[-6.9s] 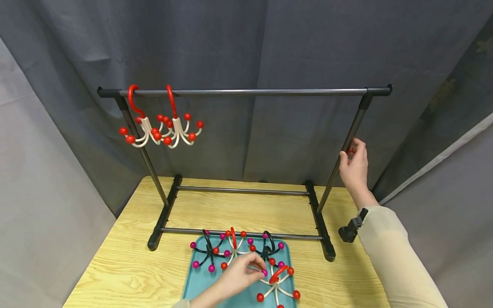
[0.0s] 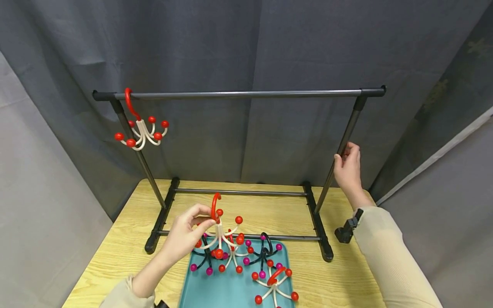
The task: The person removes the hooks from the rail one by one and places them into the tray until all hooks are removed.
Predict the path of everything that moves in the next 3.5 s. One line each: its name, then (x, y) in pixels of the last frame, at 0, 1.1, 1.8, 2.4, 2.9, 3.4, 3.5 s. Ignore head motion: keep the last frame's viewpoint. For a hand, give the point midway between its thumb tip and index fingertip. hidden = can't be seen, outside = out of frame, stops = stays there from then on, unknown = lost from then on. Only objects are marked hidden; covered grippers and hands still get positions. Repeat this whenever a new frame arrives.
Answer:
white multi-prong hanger with red hook and red ball tips: (220, 233) (243, 272) (249, 280) stops
left hand: (224, 216) (248, 259) (253, 271) (253, 274) (236, 243) (191, 186) (188, 183)

